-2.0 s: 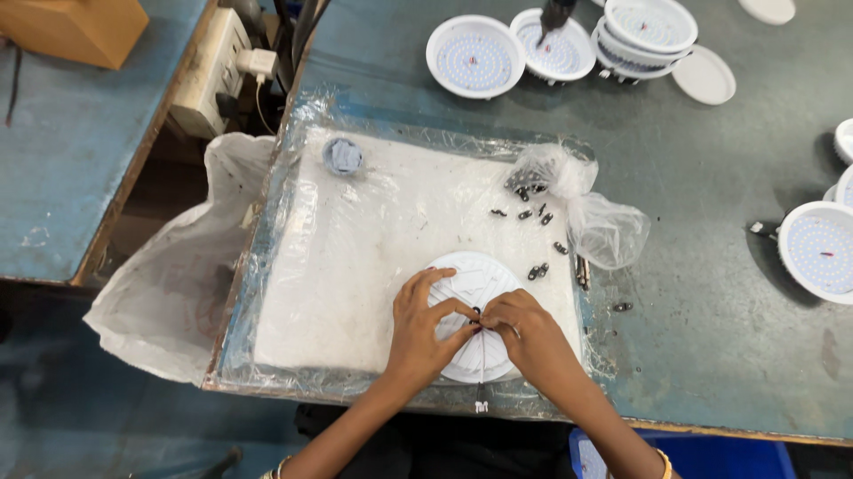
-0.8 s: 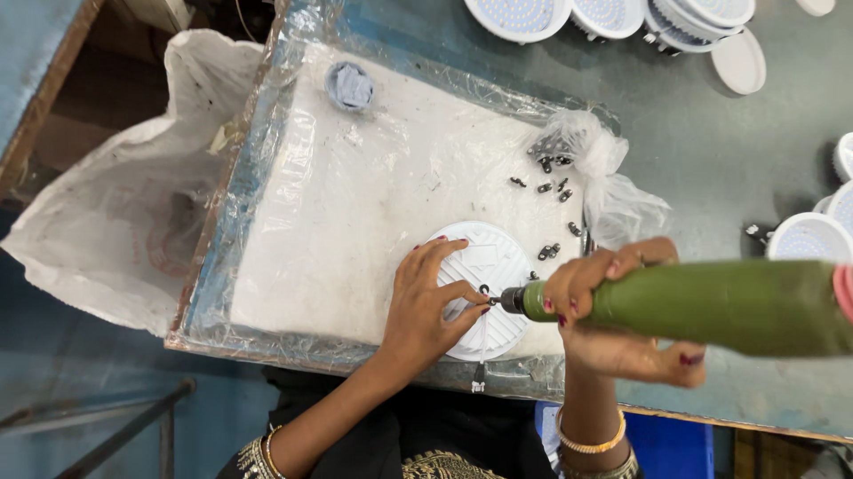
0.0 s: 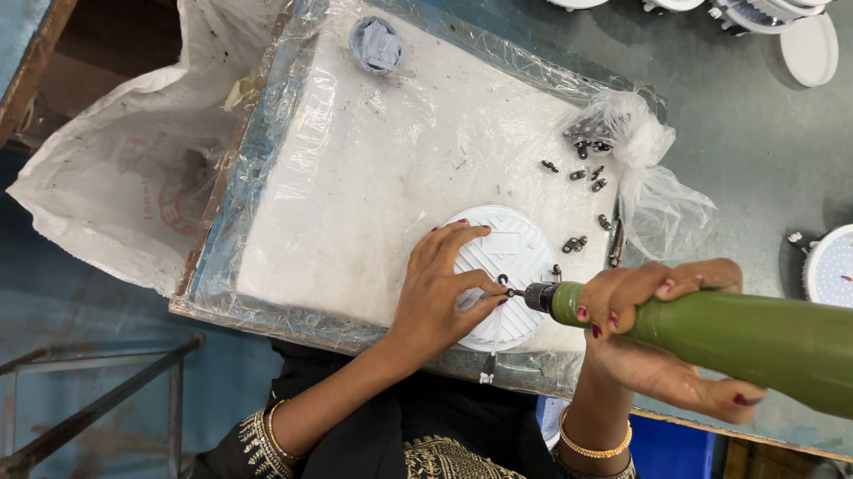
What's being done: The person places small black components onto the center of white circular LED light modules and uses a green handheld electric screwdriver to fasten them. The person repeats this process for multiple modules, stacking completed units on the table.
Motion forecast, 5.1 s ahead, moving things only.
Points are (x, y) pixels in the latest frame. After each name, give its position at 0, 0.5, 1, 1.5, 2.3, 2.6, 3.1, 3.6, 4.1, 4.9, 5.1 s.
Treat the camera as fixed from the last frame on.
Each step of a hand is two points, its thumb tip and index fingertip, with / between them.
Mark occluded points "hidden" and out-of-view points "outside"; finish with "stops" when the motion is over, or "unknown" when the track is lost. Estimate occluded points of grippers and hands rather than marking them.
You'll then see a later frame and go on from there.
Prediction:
green electric screwdriver: (706, 333) (703, 335) (696, 350) (707, 326) (685, 316) (687, 322) (705, 326) (701, 325) (703, 323) (721, 287) (713, 285)
left hand: (499, 303)/(493, 295) (500, 304)/(492, 296) (501, 303)/(491, 295) (495, 303)/(487, 294) (496, 304)/(491, 294) (496, 303)/(491, 292) (471, 273)/(493, 254) (468, 272)/(492, 256) (462, 274)/(489, 246) stops
right hand: (767, 409)/(674, 290) (768, 404)/(679, 291) (735, 423)/(674, 300) (775, 406)/(677, 295) (728, 371)/(667, 288) (719, 374)/(664, 289) (762, 391)/(695, 294) (753, 384)/(700, 284) (739, 384)/(670, 285) (746, 368)/(652, 267) (740, 362)/(644, 266)

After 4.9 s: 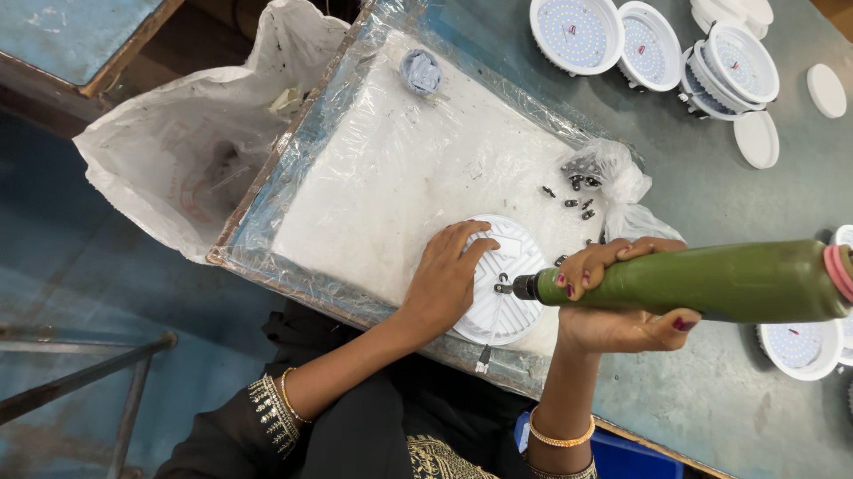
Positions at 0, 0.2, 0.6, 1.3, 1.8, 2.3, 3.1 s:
green electric screwdriver: (686, 282) (679, 278) (672, 289) (683, 284) (677, 291) (695, 271) outside
white round LED module: (488, 279) (486, 279) (489, 278) (490, 278) (491, 278) (490, 278) (519, 255)
left hand: (465, 271)/(492, 244) (467, 270)/(491, 243) (467, 271)/(493, 243) (466, 270)/(493, 242) (467, 271)/(493, 243) (466, 275)/(494, 248) (514, 200)/(530, 209)
right hand: (705, 326)/(633, 257) (701, 323)/(627, 257) (639, 274)/(635, 259) (619, 258)/(647, 257) (611, 270)/(640, 262) (626, 258)/(650, 251) (561, 277)/(557, 231)

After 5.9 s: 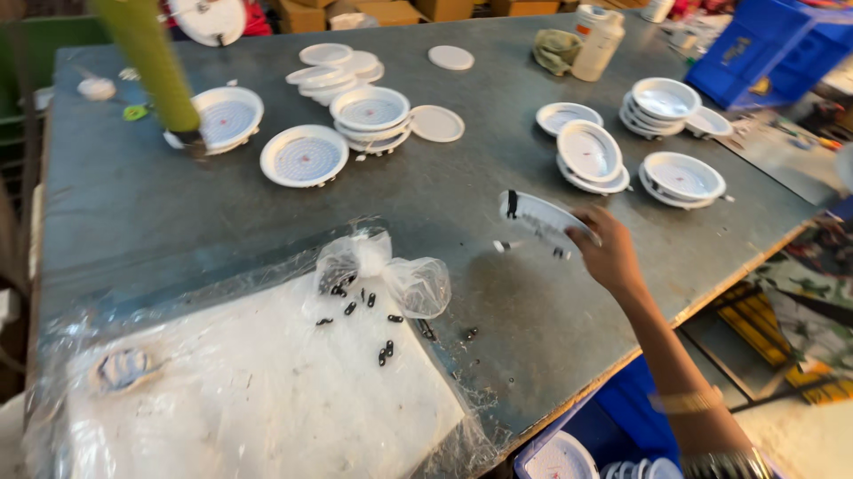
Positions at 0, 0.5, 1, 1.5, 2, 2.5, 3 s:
white round LED module: (546, 222) (363, 413) (357, 402) (334, 439) (342, 412) (339, 417) (337, 417)
left hand: (135, 442)/(97, 437) (253, 410)/(285, 380) (316, 391)/(264, 352) outside/(307, 408) (360, 477)/(357, 425) (358, 478)/(356, 436) (357, 476)/(358, 434)
right hand: (569, 229)/(572, 215) (436, 377)/(420, 378) (419, 407)/(403, 399) (399, 415)/(392, 398) outside/(366, 473) (417, 303)/(405, 294) (384, 297)/(381, 288)

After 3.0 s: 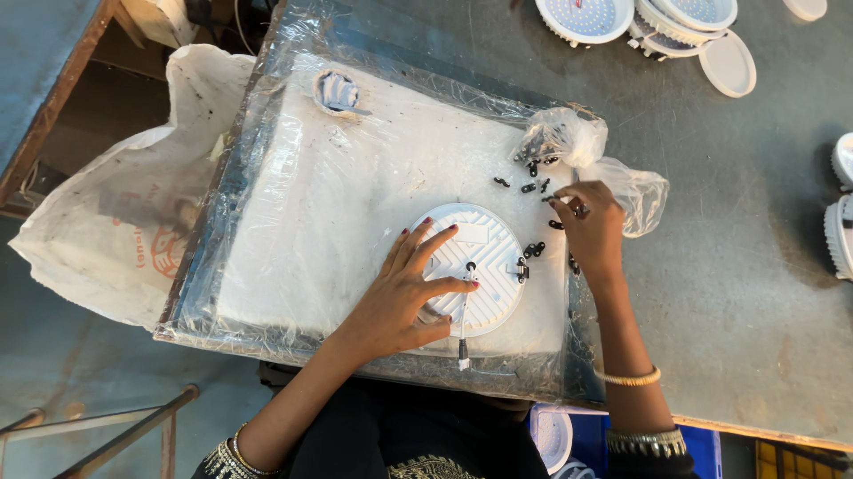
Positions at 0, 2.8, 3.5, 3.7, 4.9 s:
green electric screwdriver: hidden outside (686, 181) (672, 233) (656, 272)
small black cable clamp: (549, 198) (471, 275) (473, 275) stops
left hand: (448, 323)/(471, 295) (470, 281)/(469, 274) (473, 282)/(469, 276) stops
right hand: (554, 200)/(558, 190) outside (707, 199)/(645, 158) (720, 273)/(613, 218) (664, 312)/(596, 241)

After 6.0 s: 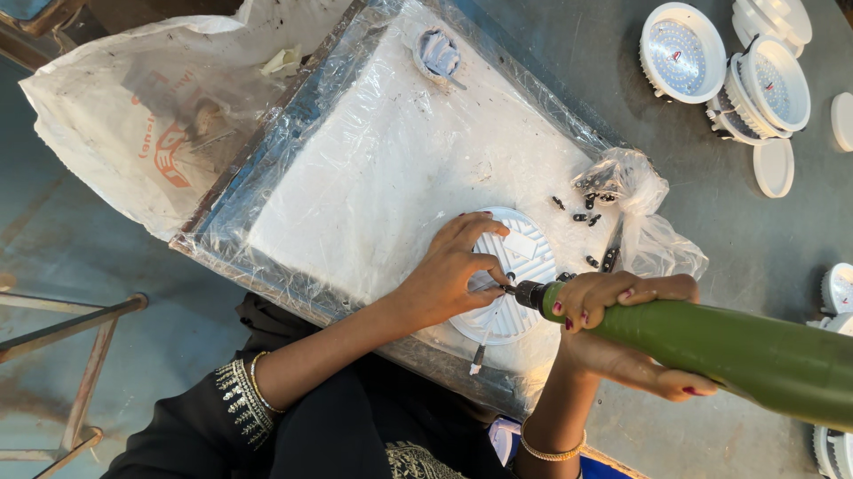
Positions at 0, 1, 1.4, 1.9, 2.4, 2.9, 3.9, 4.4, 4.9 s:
green electric screwdriver: (693, 339) (710, 339) (725, 328) (702, 347) (777, 322) outside outside stops
white round LED module: (494, 275) (490, 285) (491, 284) (491, 281) (492, 295) (496, 301) outside (617, 6) (617, 6)
white round LED module: (778, 84) (778, 84) (778, 84) (778, 84) (778, 84) (778, 84) (778, 84) (785, 78) (751, 189)
stack of white LED modules: (748, 109) (748, 109) (748, 109) (748, 109) (748, 109) (748, 109) (748, 109) (756, 102) (724, 211)
left hand: (498, 298)/(496, 288) (482, 260)/(506, 242) (485, 261)/(506, 243) (484, 262)/(504, 245) (477, 295)/(511, 285) (507, 304)/(522, 299) (360, 180)/(354, 151) unknown
right hand: (716, 396)/(641, 295) (725, 382)/(628, 286) (746, 373)/(647, 288) (707, 387)/(630, 294) (795, 350)/(669, 279) (723, 254)/(734, 199) (627, 4)/(613, 19) (702, 130)/(735, 103) (703, 267)/(700, 233)

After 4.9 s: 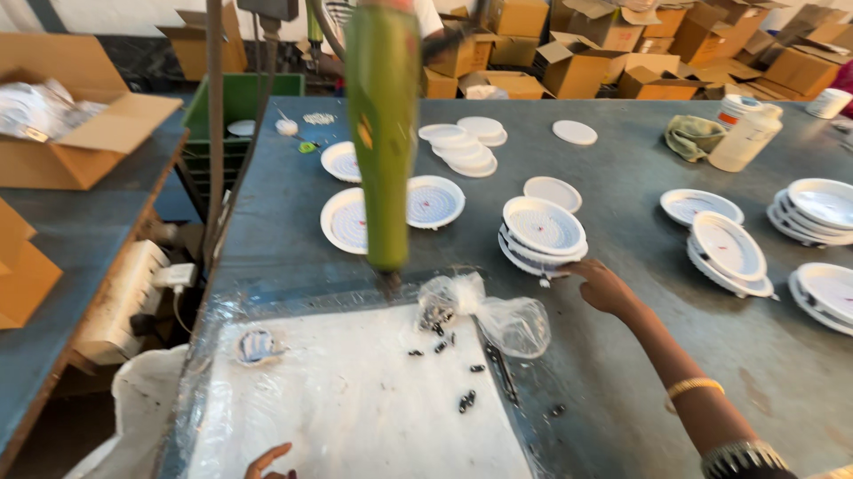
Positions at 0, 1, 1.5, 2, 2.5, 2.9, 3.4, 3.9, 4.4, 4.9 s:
white round LED module: (542, 225) (608, 243) (433, 476) outside (399, 478) (401, 476) stops
stack of white LED modules: (540, 251) (566, 286) stops
small black cable clamp: (416, 353) (416, 353) (416, 353) (416, 353) (416, 353) (416, 353) (416, 353) (416, 353) (416, 353) (423, 412)
left hand: (293, 458)/(284, 438) (298, 471)/(301, 444) outside/(359, 418) outside/(351, 441) outside/(399, 436) outside/(411, 450) outside outside stops
right hand: (585, 285)/(558, 267) (649, 231)/(638, 233) (478, 396)/(462, 391) (368, 432)/(359, 431) outside/(423, 463) outside (504, 398)/(492, 383) (455, 359)/(442, 346) (455, 368)/(446, 354) (443, 417)/(432, 405)

